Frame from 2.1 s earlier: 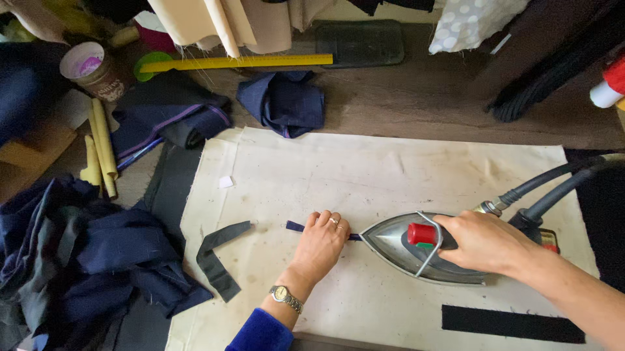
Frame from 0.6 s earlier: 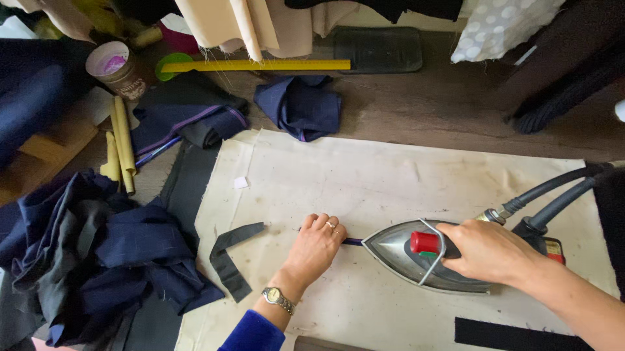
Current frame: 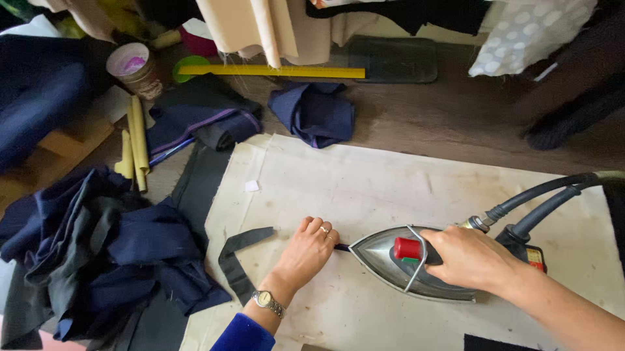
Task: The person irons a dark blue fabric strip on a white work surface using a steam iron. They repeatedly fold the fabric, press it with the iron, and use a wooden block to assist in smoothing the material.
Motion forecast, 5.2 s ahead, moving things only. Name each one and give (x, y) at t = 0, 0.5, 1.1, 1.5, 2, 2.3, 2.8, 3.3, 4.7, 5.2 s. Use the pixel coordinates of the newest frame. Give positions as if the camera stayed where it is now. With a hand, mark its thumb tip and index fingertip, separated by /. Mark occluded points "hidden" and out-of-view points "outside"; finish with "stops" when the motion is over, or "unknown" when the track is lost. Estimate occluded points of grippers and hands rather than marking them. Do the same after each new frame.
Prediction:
steam iron: (432, 263) (446, 268) (446, 269) (421, 263) (413, 261) (425, 266) (419, 264) (402, 261) (394, 258) (388, 257)
narrow dark blue fabric strip: (340, 247) (345, 248) (346, 249) (337, 247) (328, 245) (330, 246) (326, 245) (316, 245) (306, 244) (303, 244)
left hand: (328, 241)/(329, 242) (328, 249)/(325, 245) (334, 244)/(329, 244) (332, 248)/(325, 246) (321, 244)/(316, 245) (314, 237)/(312, 240) (317, 234)/(310, 233) (310, 234)/(304, 236) (298, 252)/(306, 243) (297, 251)/(306, 243)
right hand: (429, 266)/(436, 256) (451, 273)/(457, 262) (449, 272)/(454, 264) (416, 267)/(418, 253) (411, 263)/(411, 246) (427, 269)/(424, 256) (418, 267)/(407, 251) (401, 264)/(404, 252) (388, 262)/(400, 250) (364, 265)/(398, 248)

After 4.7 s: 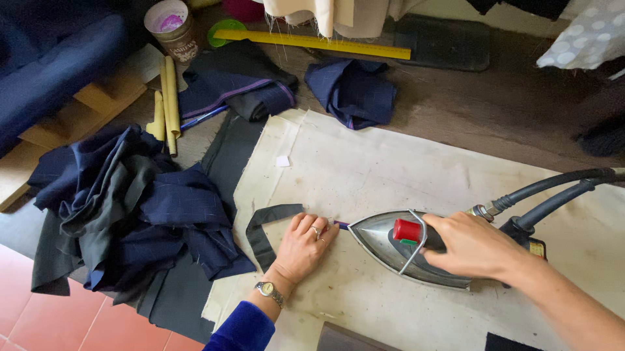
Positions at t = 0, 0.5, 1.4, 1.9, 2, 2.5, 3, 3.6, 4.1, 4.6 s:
steam iron: (430, 250) (424, 248) (399, 244) (399, 248) (399, 249) (401, 247) (427, 257) (410, 248) (393, 243) (422, 255)
dark gray fabric scrap: (256, 230) (256, 230) (254, 131) (310, 132) stops
brown wooden block: (356, 340) (356, 340) (356, 340) (356, 340) (356, 340) (379, 350) (346, 345) (329, 344) (328, 341) (319, 318)
left hand: (328, 232)/(337, 224) (327, 231)/(337, 224) (237, 147)/(245, 131) (303, 156)/(309, 103) (295, 166)/(295, 117) outside/(385, 350) outside/(369, 338) (338, 347)/(367, 344) (337, 342)/(370, 330) (327, 340)/(337, 298)
right hand: (423, 253)/(436, 242) (399, 253)/(435, 240) (366, 244)/(387, 222) (363, 247)/(382, 224) (365, 247)/(384, 228) (363, 242)/(393, 230) (392, 252)/(419, 242) (371, 243)/(398, 231) (353, 236)/(380, 222) (384, 251)/(412, 239)

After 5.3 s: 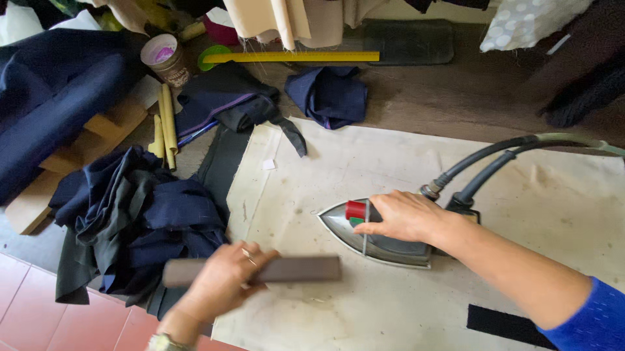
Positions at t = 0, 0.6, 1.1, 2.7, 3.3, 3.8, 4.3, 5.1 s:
steam iron: (391, 231) (471, 255) (509, 263) (519, 207) (514, 197) (510, 190) (496, 166) (490, 158)
narrow dark blue fabric strip: (314, 219) (314, 219) (314, 219) (375, 207) (303, 137) (313, 124) stops
brown wooden block: (254, 270) (291, 213) (324, 215) (363, 284) (363, 284) (363, 284) (342, 278) (365, 123)
left hand: (264, 287)/(277, 255) (301, 228)/(308, 200) (334, 231)/(343, 202) (364, 219)/(360, 221) (297, 105)/(282, 88) (316, 207)/(314, 196) (362, 258)/(370, 244) (367, 141)/(354, 114)
right hand: (354, 230)/(380, 219) (444, 256)/(470, 246) (485, 254)/(507, 244) (500, 171)/(526, 191) unknown

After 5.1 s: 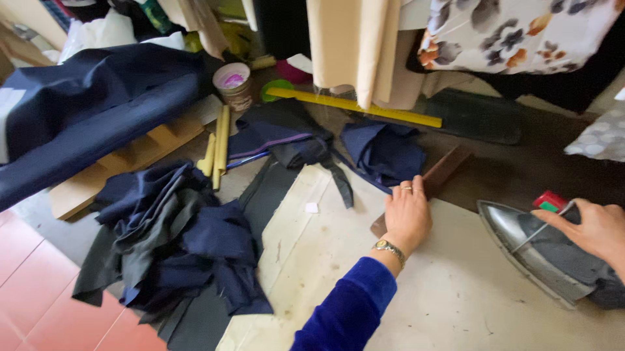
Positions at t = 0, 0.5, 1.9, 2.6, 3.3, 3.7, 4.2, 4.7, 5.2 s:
steam iron: (552, 253) (557, 241) stops
dark gray rectangular fabric panel: hidden hidden (434, 349) (433, 349) (476, 307) (437, 316) (430, 319) (446, 332) (446, 332)
left hand: (424, 209)/(416, 179) (274, 253)/(286, 235) (346, 310)/(341, 306) (366, 310)/(354, 304) (297, 276)/(286, 276) (311, 299)/(308, 290) (299, 310)/(307, 300) (427, 339)/(434, 301) (337, 296)/(325, 260)

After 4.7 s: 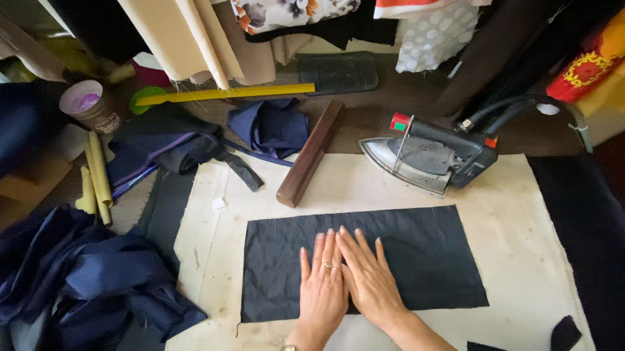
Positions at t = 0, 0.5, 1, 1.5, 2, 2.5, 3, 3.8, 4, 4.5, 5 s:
steam iron: (428, 158) (428, 158) (425, 152) (446, 249) (443, 240) (391, 238) (294, 233) (288, 296) (286, 264) (366, 286) (491, 282)
left hand: (344, 274)/(338, 240) (264, 275)/(240, 247) (264, 274)/(239, 250) (261, 235)/(240, 230) (262, 225)/(250, 236) (253, 226)/(249, 228) (224, 244)/(220, 242) (192, 344)/(200, 349) (194, 343)/(198, 350) (239, 294)/(238, 283) (286, 273)/(272, 242)
right hand: (345, 269)/(343, 237) (490, 190)/(501, 165) (404, 146)/(426, 143) (448, 248)/(448, 243) (429, 235)/(450, 237) (362, 234)/(393, 237) (248, 230)/(287, 221) (239, 320)/(283, 291) (231, 270)/(276, 249) (335, 313)/(366, 282) (481, 303)/(501, 277)

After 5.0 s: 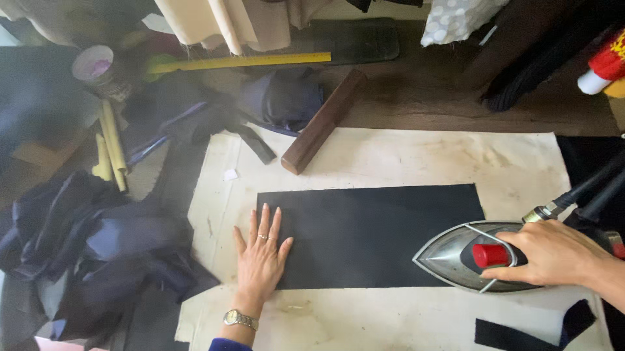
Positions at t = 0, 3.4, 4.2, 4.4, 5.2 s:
steam iron: (498, 257) hidden (472, 127) (472, 127) hidden
dark gray rectangular fabric panel: (373, 237) (373, 237) (363, 223) (315, 247) (110, 93)
left hand: (291, 240)/(278, 210) (255, 258)/(246, 255) (256, 267)/(249, 238) (62, 246)/(68, 204) (4, 157)/outside

